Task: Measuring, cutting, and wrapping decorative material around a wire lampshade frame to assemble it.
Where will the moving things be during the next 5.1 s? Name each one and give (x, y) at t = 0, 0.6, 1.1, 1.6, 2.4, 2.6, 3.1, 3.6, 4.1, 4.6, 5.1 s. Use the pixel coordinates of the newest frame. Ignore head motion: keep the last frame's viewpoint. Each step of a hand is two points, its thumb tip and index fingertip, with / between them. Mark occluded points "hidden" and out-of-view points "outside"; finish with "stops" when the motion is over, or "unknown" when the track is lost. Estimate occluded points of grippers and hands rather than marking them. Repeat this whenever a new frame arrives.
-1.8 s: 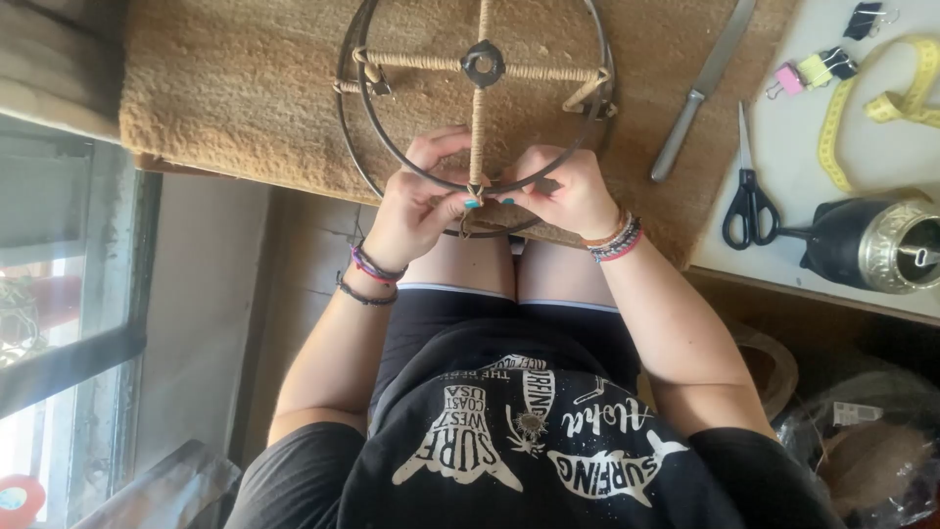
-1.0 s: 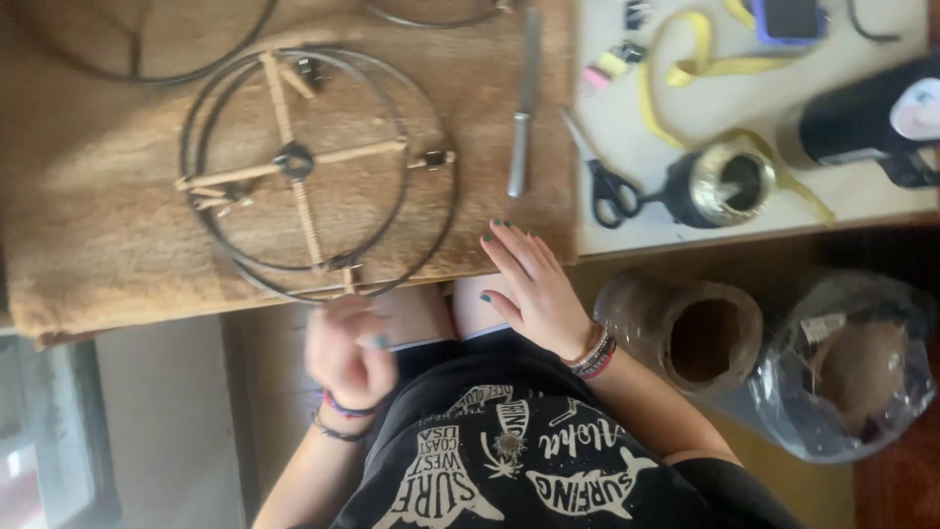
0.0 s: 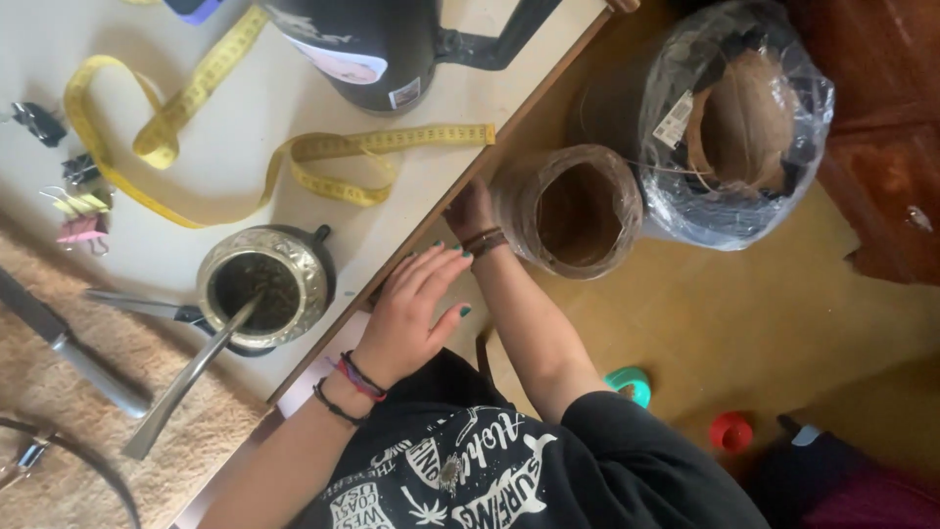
black and orange hot glue gun: hidden hidden (480, 213) (480, 213) (482, 224) (491, 219) (488, 252) (492, 348) (375, 487) outside outside
round embossed silver plate: hidden hidden hidden hidden hidden (485, 229) (539, 256) (525, 379) (409, 497) outside outside
wooden desk drawer: hidden (495, 176) (522, 202) (512, 225) (512, 225) (512, 225) (512, 225) (512, 225) (455, 217) outside hidden
left hand: (466, 304)/(471, 257) (473, 293)/(460, 229) (497, 329)/(509, 258) (462, 219)/(455, 218) (463, 239)/(467, 241) (499, 262)/(497, 268) (496, 259)/(496, 251) (500, 382)/(467, 331) (375, 516)/(333, 468) outside outside
right hand: (460, 162)/(446, 157) (487, 218)/(484, 182) (508, 262)/(507, 232) (487, 226)/(481, 205) (473, 188)/(502, 170) (503, 203)/(531, 196) (554, 315)/(568, 283) (526, 273)/(509, 243) (462, 231)/(452, 222) outside outside

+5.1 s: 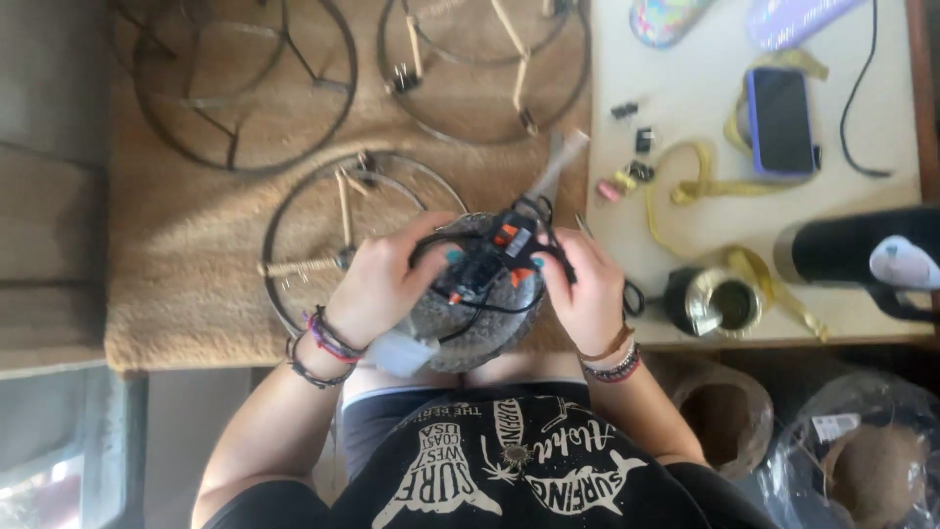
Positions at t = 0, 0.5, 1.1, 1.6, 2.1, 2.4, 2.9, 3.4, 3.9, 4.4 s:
black and orange hot glue gun: (502, 253) (694, 122) outside outside outside outside outside outside outside outside
round embossed silver plate: (463, 297) (439, 135) (546, 53) (624, 82) (668, 103) (654, 102) (659, 110) (715, 83) stops
left hand: (447, 256)/(457, 217) (391, 67)/(403, 44) (492, 61)/(486, 31) (566, 119)/(557, 96) (624, 142)/(615, 123) (619, 123)/(602, 120) (643, 146)/(630, 135) outside outside outside
right hand: (536, 251)/(540, 238) (687, 126)/(658, 128) (937, 249)/(939, 169) outside outside outside outside outside outside outside

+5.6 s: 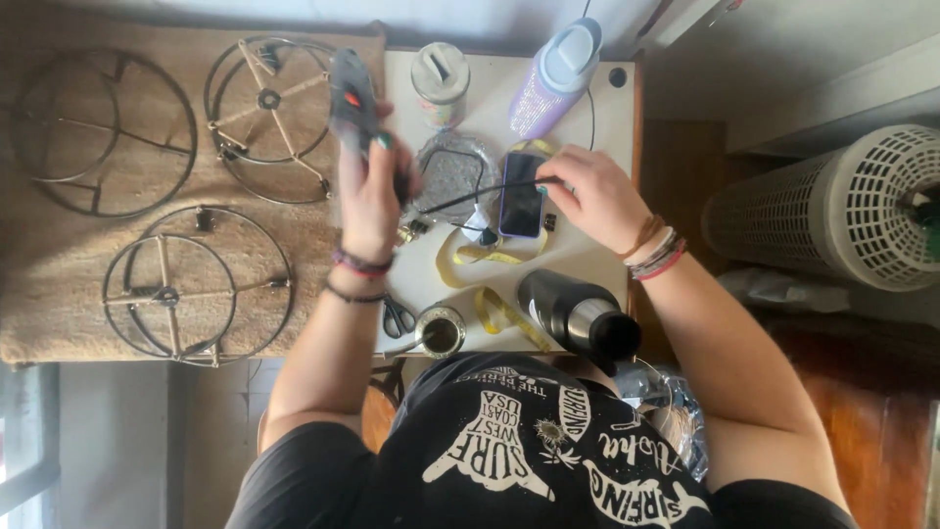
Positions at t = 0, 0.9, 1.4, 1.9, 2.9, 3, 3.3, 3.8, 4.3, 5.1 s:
black and orange hot glue gun: (357, 115) (443, 165) (448, 170) hidden (445, 201) stops
left hand: (381, 134)/(391, 110) (446, 188)/(431, 177) (458, 190)/(429, 179) (520, 147)/(508, 97) (842, 252)/(833, 204) (846, 245)/(832, 209) (756, 239)/(735, 268) (680, 201)/(685, 220) (888, 13)/(834, 9) outside
right hand: (546, 182)/(538, 177) (679, 219)/(697, 221) (916, 200)/(924, 209) (737, 169)/(785, 178) (810, 226)/(810, 220) (814, 227)/(812, 220) (829, 167)/(827, 162) (774, 77)/(782, 62) (817, 44)/(805, 10) outside

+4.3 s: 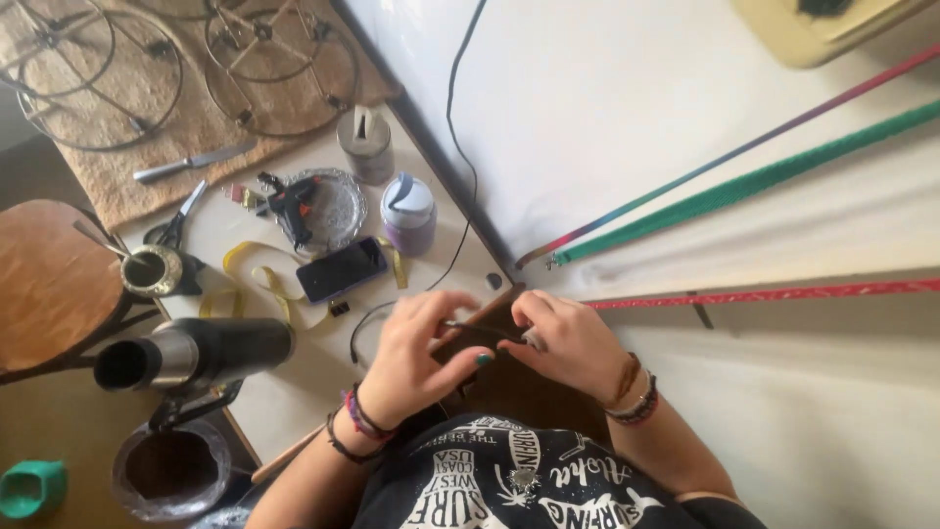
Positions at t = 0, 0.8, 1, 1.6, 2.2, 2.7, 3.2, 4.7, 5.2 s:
black phone charger with cable: hidden outside outside (211, 60) (255, 191) (269, 203) (258, 287) (329, 371) (356, 384)
left hand: (484, 347)/(472, 311) (555, 19)/outside outside (218, 80)/(198, 62) (228, 222)/(257, 176) (226, 233)/(284, 187) (253, 298)/(310, 250) (311, 363)/(359, 352) (345, 375)/(380, 386)
right hand: (500, 350)/(518, 323) (527, 234)/(537, 213) (515, 212)/(518, 190) (596, 24)/(532, 23) outside (553, 65)/(551, 22) (469, 248)/(462, 237) (403, 269)/(389, 262) (390, 223)/(353, 227)

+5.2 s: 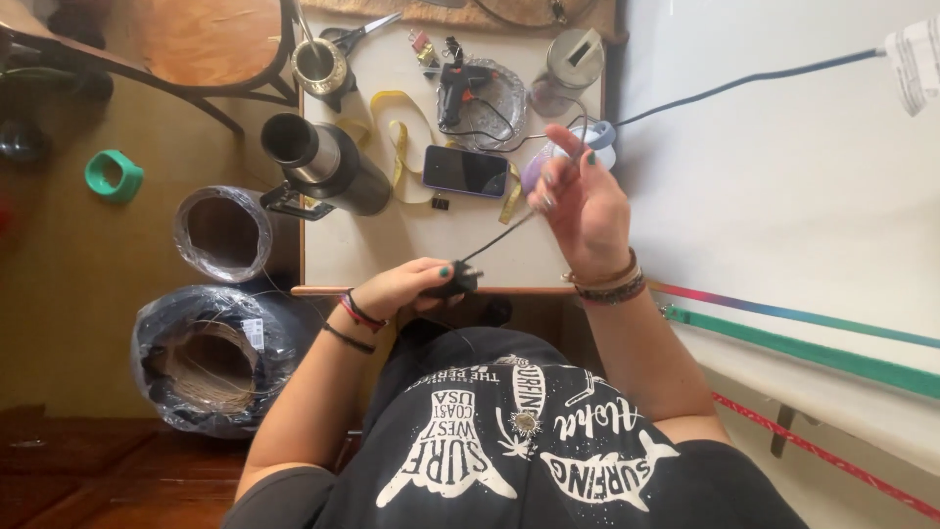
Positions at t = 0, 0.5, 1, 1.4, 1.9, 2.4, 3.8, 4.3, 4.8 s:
black phone charger with cable: (455, 279) (467, 242) (429, 245) (444, 223) stops
left hand: (443, 264)/(460, 293) (447, 227)/(483, 238) (423, 236)/(445, 247) (449, 241)/(440, 240) (364, 261)/(386, 256) (82, 181)/(113, 191) outside outside (357, 124)/(389, 163)
right hand: (585, 161)/(547, 141) (526, 254)/(530, 252) (524, 235)/(507, 218) (521, 250)/(503, 227) (430, 288)/(417, 264) (168, 249)/(176, 206) (100, 102)/(131, 50) outside (232, 31)/(258, 27)

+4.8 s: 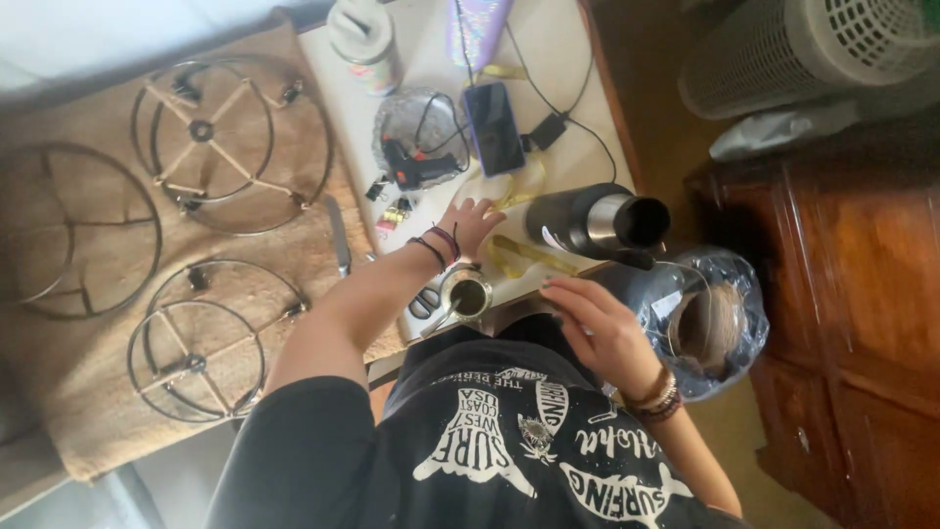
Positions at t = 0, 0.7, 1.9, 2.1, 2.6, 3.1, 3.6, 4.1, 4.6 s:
yellow measuring tape: (507, 220) (504, 200) (538, 291) (471, 351) (312, 423) (201, 404) (319, 460) (408, 504) outside
left hand: (478, 263)/(503, 218) (517, 254)/(526, 254) (513, 254)/(512, 233) (463, 340)/(464, 329) (292, 406)/(300, 388) (175, 360)/(197, 346) (315, 429)/(325, 419) (391, 484)/(403, 470) outside
right hand: (556, 314)/(542, 294) (512, 269)/(527, 206) (525, 306)/(523, 274) (509, 315)/(487, 273) (365, 429)/(377, 399) (258, 406)/(270, 401) (329, 456)/(329, 447) (430, 507)/(426, 502) outside/(391, 517)

